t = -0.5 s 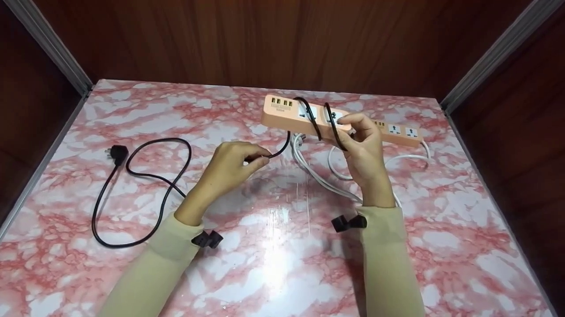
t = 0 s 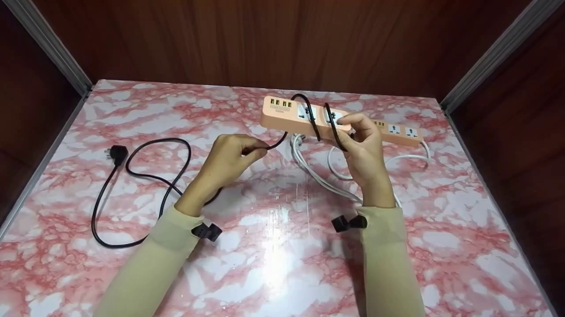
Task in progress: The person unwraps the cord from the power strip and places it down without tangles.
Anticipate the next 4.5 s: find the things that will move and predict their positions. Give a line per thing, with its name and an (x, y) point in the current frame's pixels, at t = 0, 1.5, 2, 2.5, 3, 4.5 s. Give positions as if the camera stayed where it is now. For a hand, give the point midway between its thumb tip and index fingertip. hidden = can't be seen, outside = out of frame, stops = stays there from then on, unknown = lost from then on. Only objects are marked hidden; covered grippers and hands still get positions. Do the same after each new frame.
black power cord: (212, 197) (216, 151) (208, 145) (193, 155) (198, 157) (207, 183)
left hand: (272, 148) (260, 94) (261, 77) (257, 84) (247, 102) (238, 156)

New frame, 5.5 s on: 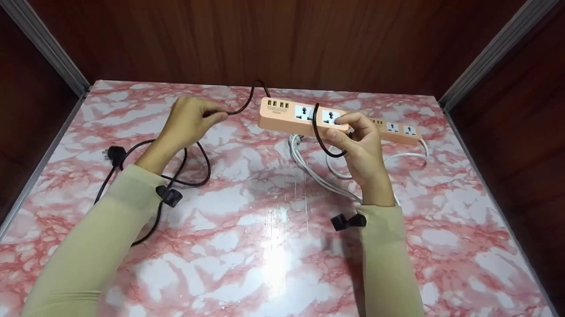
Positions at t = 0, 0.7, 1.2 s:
black power cord: (207, 160) (204, 143) (197, 127)
left hand: (233, 111) (233, 79) (225, 48)

